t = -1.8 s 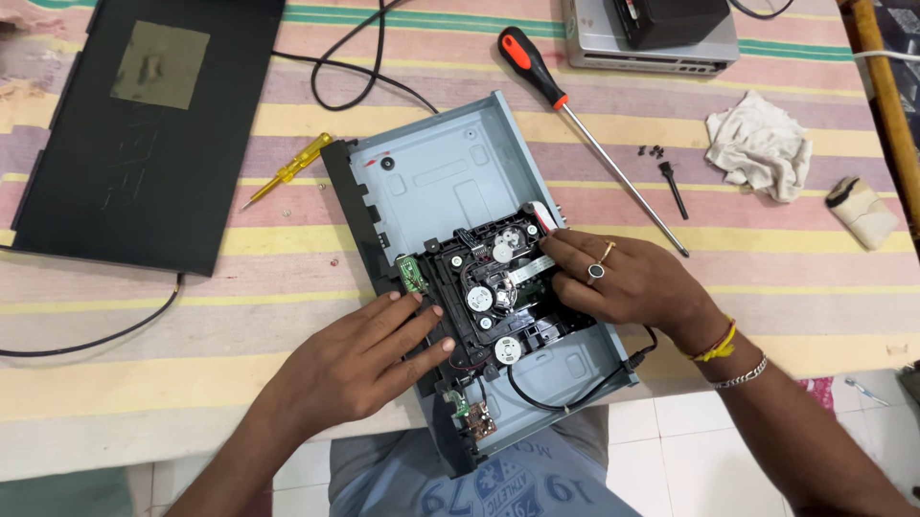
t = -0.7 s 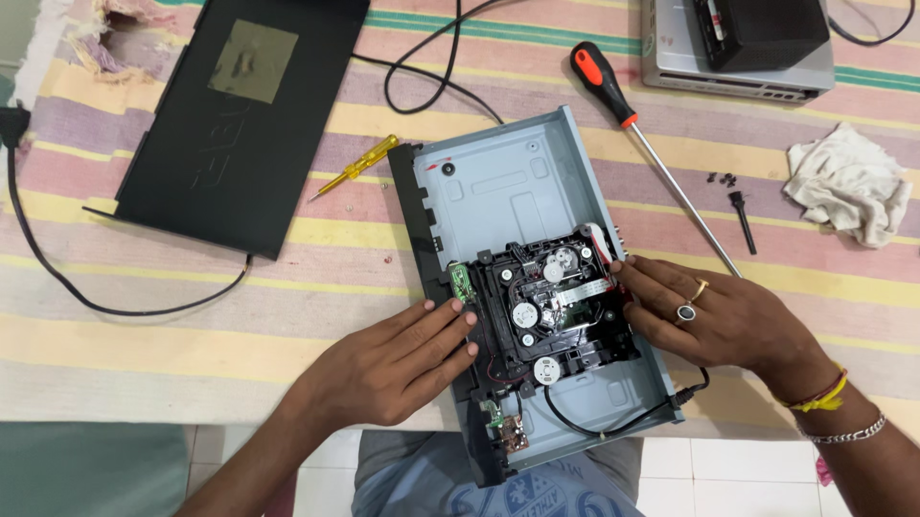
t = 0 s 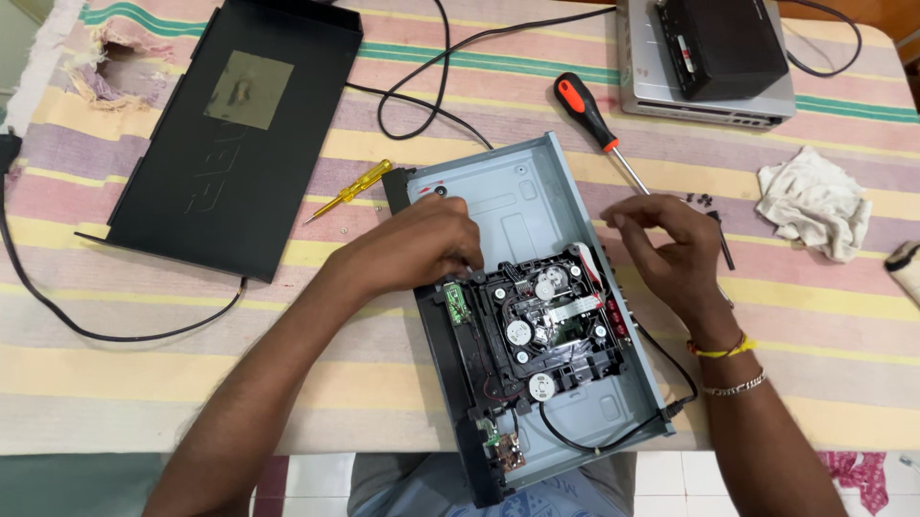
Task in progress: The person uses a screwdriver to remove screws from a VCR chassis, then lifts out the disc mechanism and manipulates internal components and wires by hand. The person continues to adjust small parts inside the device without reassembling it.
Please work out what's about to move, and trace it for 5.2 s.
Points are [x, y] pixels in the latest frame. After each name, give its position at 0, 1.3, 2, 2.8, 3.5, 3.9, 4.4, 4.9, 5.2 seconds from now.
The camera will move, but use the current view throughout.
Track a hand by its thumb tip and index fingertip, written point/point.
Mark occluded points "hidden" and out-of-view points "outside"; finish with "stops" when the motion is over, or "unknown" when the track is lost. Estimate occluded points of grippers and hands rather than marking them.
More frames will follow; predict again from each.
small black cleaning brush: [722, 241] [722, 241] [722, 241] [675, 222] [614, 196] [602, 223] [564, 243] [551, 249] [556, 236]
left hand: [464, 283]/[475, 275] [465, 291]/[472, 285] [459, 288]/[471, 281] [484, 239]/[479, 235] [459, 279]/[465, 256] [462, 282]/[465, 259] [467, 288]/[466, 261] stops
right hand: [621, 215]/[618, 209] [614, 224]/[612, 209] [612, 226]/[609, 214] [746, 211]/[753, 211] [614, 206]/[616, 196] [605, 235]/[606, 220] [570, 255]/[571, 244] [556, 261]/[555, 247] [554, 248]/[555, 237]

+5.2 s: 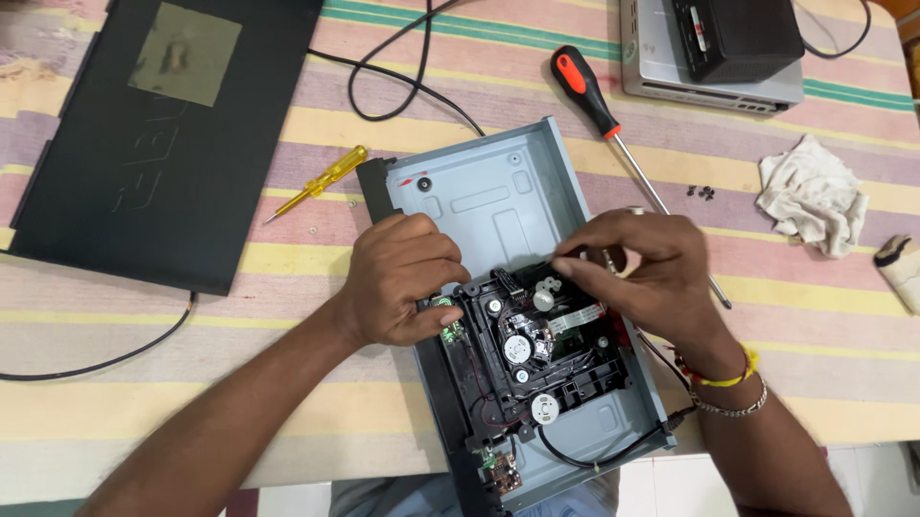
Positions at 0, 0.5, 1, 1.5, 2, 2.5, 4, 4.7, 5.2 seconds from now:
small black cleaning brush: [566, 257] [564, 235] [585, 233] [600, 251] [618, 249] [619, 230] [542, 247] [493, 298] [477, 277]
left hand: [470, 316]/[457, 283] [468, 316]/[453, 283] [472, 311]/[457, 279] [466, 300]/[461, 276] [470, 306]/[463, 279] [469, 307]/[462, 280] [452, 291]/[463, 253] [443, 256]/[457, 250] [425, 249]/[453, 216]
right hand: [559, 266]/[561, 254] [554, 245]/[555, 234] [580, 240]/[582, 230] [607, 257]/[609, 245] [617, 252]/[622, 244] [620, 235]/[630, 218] [537, 256]/[538, 242] [497, 310]/[492, 292] [481, 286]/[477, 270]

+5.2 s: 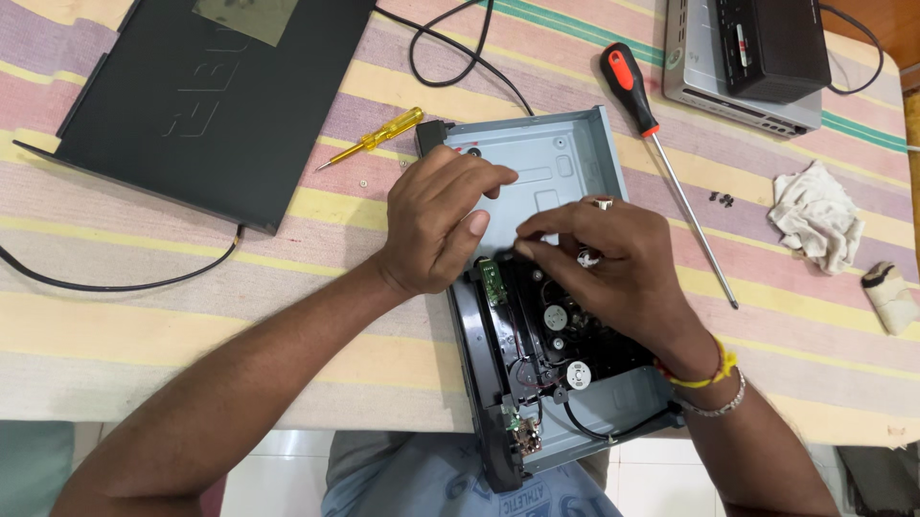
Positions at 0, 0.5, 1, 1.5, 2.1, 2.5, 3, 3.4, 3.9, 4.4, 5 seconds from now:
small black cleaning brush: [520, 244] [486, 289] [510, 264] [532, 302] [535, 268] [523, 235] [534, 287] [544, 331] [564, 360] [598, 368] [625, 352]
left hand: [483, 207]/[508, 180] [468, 201]/[489, 142] [486, 202]/[505, 193] [508, 240]/[510, 227] [507, 231]/[509, 223] [504, 233]/[511, 225] [502, 227]/[509, 222] [505, 231]/[510, 224] [500, 234]/[507, 230] [507, 236]/[509, 230] [511, 241]/[508, 229]
right hand: [525, 252]/[525, 235] [498, 292]/[492, 275] [518, 275]/[515, 259] [534, 307]/[530, 291] [547, 281]/[544, 262] [530, 258]/[531, 236] [551, 331]/[547, 316] [552, 349]/[550, 336] [576, 381]/[579, 370] [609, 374]/[613, 366] [639, 357]/[648, 346]

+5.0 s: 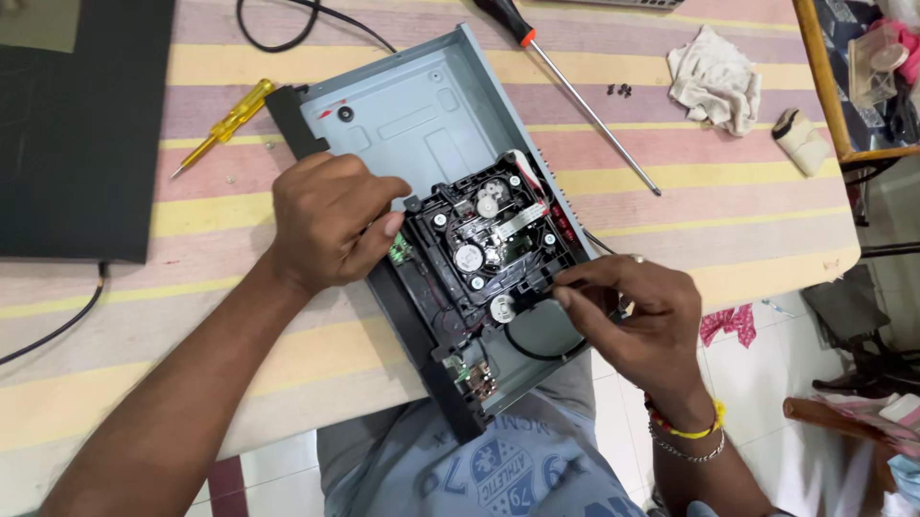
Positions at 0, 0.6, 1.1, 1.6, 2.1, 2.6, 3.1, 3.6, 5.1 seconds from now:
small black cleaning brush: [555, 289] [566, 262] [577, 258] [595, 255] [577, 233] [528, 268] [532, 278] [510, 261] [517, 245]
right hand: [569, 289]/[575, 277] [585, 269]/[586, 256] [595, 264]/[599, 251] [607, 252]/[611, 241] [580, 240]/[580, 224] [539, 277]/[540, 269] [542, 275]/[545, 264] [519, 271]/[521, 256] [528, 247]/[529, 231]

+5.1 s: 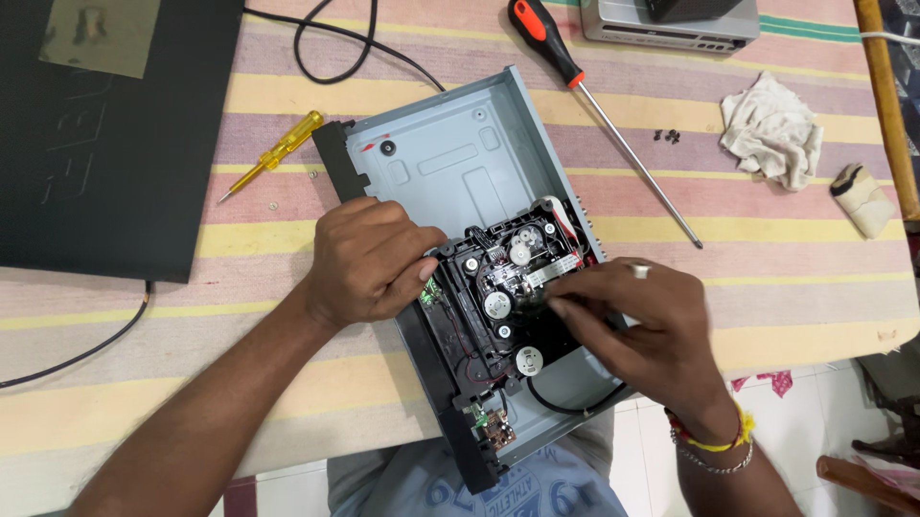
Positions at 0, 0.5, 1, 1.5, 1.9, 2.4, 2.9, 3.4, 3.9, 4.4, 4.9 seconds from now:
small black cleaning brush: [546, 294] [544, 273] [574, 269] hidden hidden hidden [534, 279] [518, 258] [549, 243] [549, 236] [527, 222]
left hand: [442, 258]/[437, 244] [441, 260]/[437, 248] [439, 259]/[437, 245] [439, 259]/[435, 245] [441, 255]/[436, 246] [442, 256]/[436, 246] [440, 256]/[437, 246] [441, 260]/[437, 245] [441, 258]/[435, 246] [440, 259]/[434, 247] [429, 281]/[436, 245]
right hand: [557, 296]/[560, 282] [549, 276]/[545, 260] [597, 284]/[591, 276] [554, 284]/[520, 279] [557, 281]/[522, 275] [547, 292]/[515, 286] [543, 293]/[534, 271] [526, 266]/[523, 246] [555, 252]/[555, 233] [562, 239]/[561, 227] [536, 232]/[534, 219]

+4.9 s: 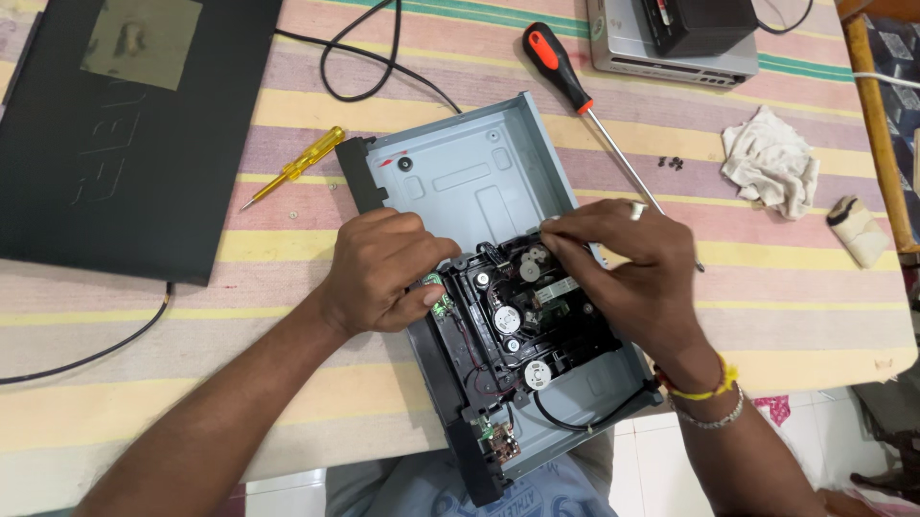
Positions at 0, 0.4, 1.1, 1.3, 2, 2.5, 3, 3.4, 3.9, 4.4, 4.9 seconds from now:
small black cleaning brush: [540, 234] [502, 278] [511, 318] [507, 294] [523, 323] [540, 309] [606, 273] [619, 268] [618, 264] [603, 228] [572, 227]
left hand: [448, 286]/[453, 254] [449, 289]/[452, 253] [454, 286]/[453, 252] [451, 282]/[450, 252] [450, 275]/[450, 250] [448, 275]/[450, 248] [443, 270]/[445, 247] stops
right hand: [549, 243]/[547, 231] [519, 285]/[514, 271] [520, 322]/[514, 307] [521, 304]/[514, 292] [537, 332]/[532, 318] [550, 316]/[547, 301] [613, 281]/[612, 269] [631, 275]/[633, 259] [629, 276]/[630, 261] [608, 221]/[607, 211] [583, 236]/[582, 222]

